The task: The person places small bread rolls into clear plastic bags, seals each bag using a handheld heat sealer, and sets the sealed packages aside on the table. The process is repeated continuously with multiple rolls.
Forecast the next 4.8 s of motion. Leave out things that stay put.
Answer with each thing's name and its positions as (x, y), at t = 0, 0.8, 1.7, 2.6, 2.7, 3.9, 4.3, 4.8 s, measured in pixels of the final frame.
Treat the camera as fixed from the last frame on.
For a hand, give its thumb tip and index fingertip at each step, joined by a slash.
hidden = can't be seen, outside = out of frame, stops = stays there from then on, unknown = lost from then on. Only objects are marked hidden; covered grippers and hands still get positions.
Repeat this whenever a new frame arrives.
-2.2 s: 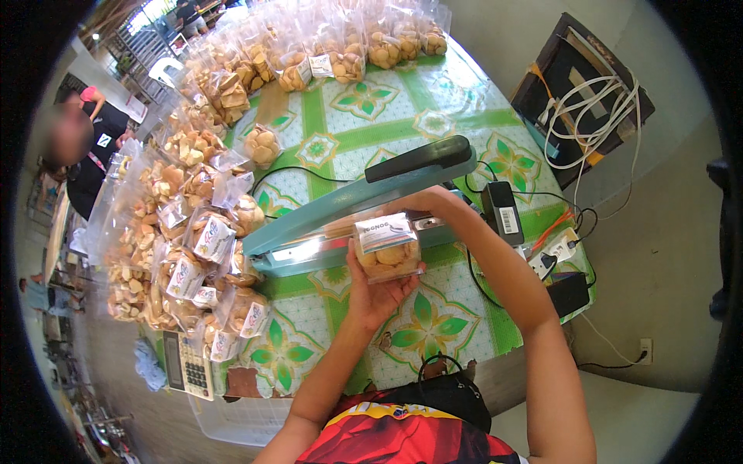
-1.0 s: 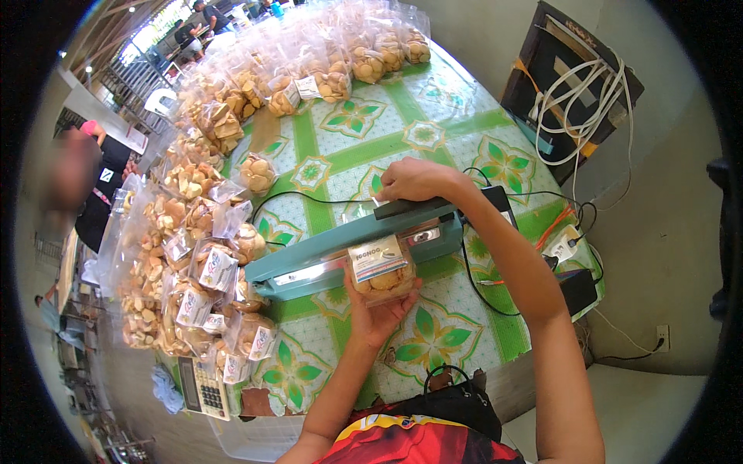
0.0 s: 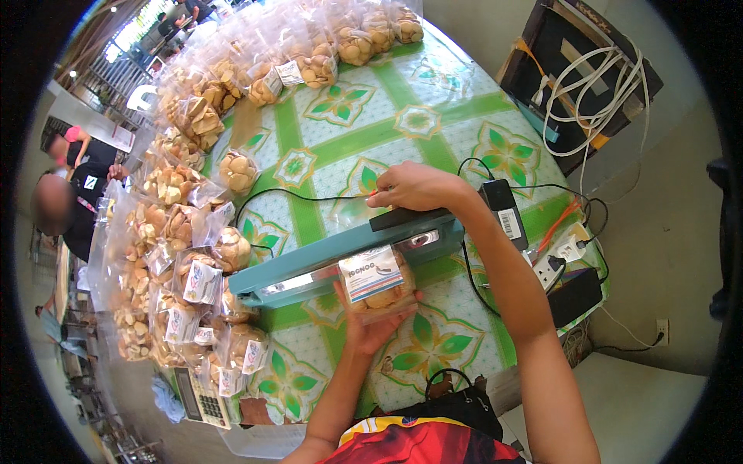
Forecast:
labelled clear bag of bread rolls: (376, 282) (377, 283) (376, 281) (390, 310) (390, 311) (377, 319) (383, 334) (392, 334)
teal heat sealer with black handle: (346, 245) (346, 245) (346, 245) (325, 236) stops
left hand: (329, 283)/(389, 263) (330, 282)/(390, 261) (332, 282)/(390, 262) (338, 301)/(383, 282) (339, 303)/(383, 285) (354, 329)/(351, 325) (371, 339)/(368, 334) (373, 346)/(369, 342)
right hand: (370, 204)/(386, 200) (370, 205)/(382, 200) (371, 201)/(391, 200) (377, 295)/(377, 285) (378, 299)/(380, 288) (417, 312)/(415, 309) (382, 344)/(380, 338) (414, 335)/(414, 331)

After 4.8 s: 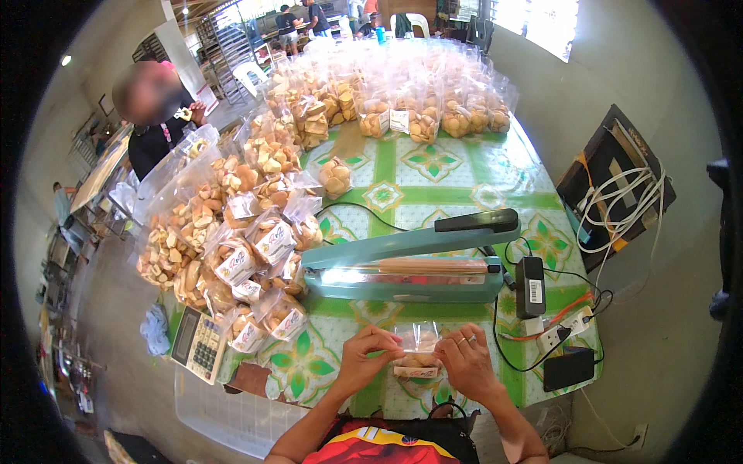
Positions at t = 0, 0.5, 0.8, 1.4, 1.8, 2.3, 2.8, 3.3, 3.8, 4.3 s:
labelled clear bag of bread rolls: (416, 353) (421, 348) (379, 336) (333, 211) stops
open clear bag of rolls with label: (399, 117) (399, 117) (399, 117) (399, 117) (399, 117) (399, 117) (399, 117) (406, 119) (415, 120) (405, 121)
open clear bag of bread rolls: (424, 125) (424, 125) (424, 125) (424, 125) (424, 125) (424, 125) (424, 125) (420, 136) (448, 192) (448, 192)
open clear bag of bread rolls: (374, 121) (374, 121) (374, 121) (374, 121) (374, 121) (374, 121) (379, 131) (385, 142) (404, 199) (404, 199)
left hand: (400, 354)/(400, 349) (417, 374)/(439, 323) (377, 359)/(394, 300) (347, 211)/(338, 182) (352, 209)/(351, 178) (380, 149)/(380, 128) (401, 94)/(387, 69) (391, 117)/(395, 117) (413, 112)/(407, 104) (393, 93)/(397, 92)
right hand: (440, 353)/(442, 349) (447, 313)/(451, 312) (434, 313)/(438, 313) (429, 322)/(433, 322) (428, 325)/(431, 325) (426, 332)/(423, 328) (422, 351)/(417, 339) (425, 353)/(414, 335) (427, 340)/(419, 327) (425, 348)/(417, 332)

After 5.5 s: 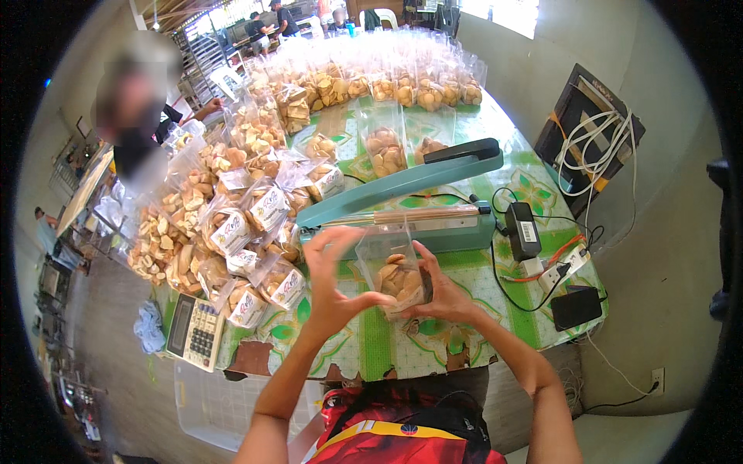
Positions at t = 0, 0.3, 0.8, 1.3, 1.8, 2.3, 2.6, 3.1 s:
left hand: (387, 295)/(353, 238) (406, 322)/(392, 246) (408, 314)/(398, 247) (414, 309)/(400, 240) (408, 301)/(396, 237) (380, 234)/(391, 237) (375, 228)/(385, 233) (380, 235)/(374, 226)
right hand: (404, 316)/(416, 245) (403, 312)/(412, 258) (409, 307)/(411, 257) (404, 306)/(416, 241) (408, 300)/(418, 230) (419, 243)/(416, 241) (421, 236)/(421, 235) (421, 245)/(423, 246)

